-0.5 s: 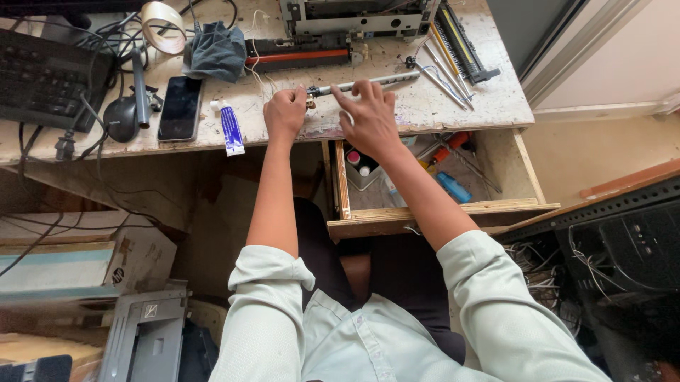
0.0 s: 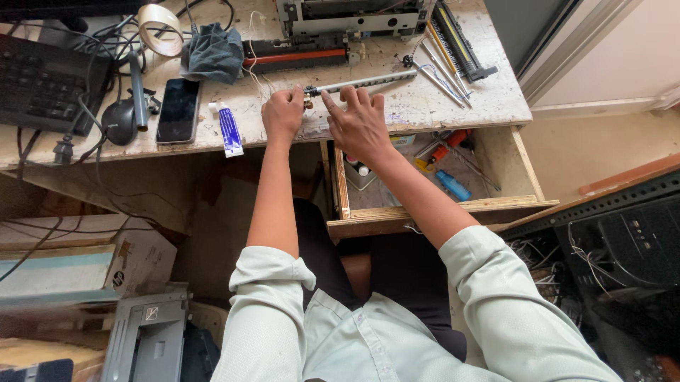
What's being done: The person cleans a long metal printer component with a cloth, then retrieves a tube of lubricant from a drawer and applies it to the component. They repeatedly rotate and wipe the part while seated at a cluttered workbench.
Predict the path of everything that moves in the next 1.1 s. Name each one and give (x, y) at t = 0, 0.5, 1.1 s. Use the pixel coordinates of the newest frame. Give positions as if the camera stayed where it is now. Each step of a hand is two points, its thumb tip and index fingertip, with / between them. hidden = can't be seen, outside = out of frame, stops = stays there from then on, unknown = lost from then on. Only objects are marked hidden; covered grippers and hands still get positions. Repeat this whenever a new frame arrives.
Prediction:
right hand: (331, 116)/(327, 88) (329, 115)/(322, 86) (357, 98)/(357, 78)

